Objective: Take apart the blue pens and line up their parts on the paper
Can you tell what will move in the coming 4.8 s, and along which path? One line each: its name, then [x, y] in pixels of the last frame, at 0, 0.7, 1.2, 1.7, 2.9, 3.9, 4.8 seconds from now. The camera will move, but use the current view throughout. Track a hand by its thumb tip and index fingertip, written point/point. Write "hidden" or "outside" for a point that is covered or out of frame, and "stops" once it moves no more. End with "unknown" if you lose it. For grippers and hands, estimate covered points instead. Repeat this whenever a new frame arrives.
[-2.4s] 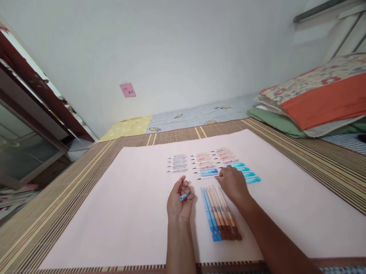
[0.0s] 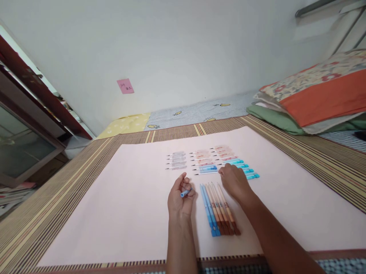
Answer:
blue pen barrel: [185, 193] [185, 194] [185, 193] [185, 194] [197, 179] [202, 175] [208, 174]
left hand: [184, 175]/[184, 174] [185, 175]/[185, 174] [184, 176]/[185, 174] [184, 176]/[185, 175] [189, 172]/[192, 173] [195, 173]/[192, 175] [184, 174]/[185, 173]
right hand: [226, 173]/[222, 177] [223, 171]/[220, 177] [226, 174]/[222, 179] [224, 172]/[221, 179] [196, 181]/[195, 182] [207, 176]/[204, 177] [213, 174]/[210, 175]

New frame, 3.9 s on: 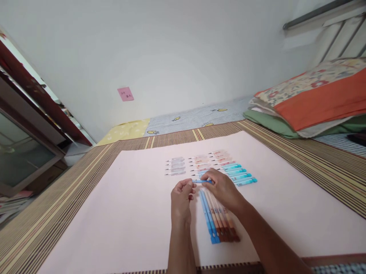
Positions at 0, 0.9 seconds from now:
left hand: [193, 179]/[190, 181] [183, 180]/[184, 179]

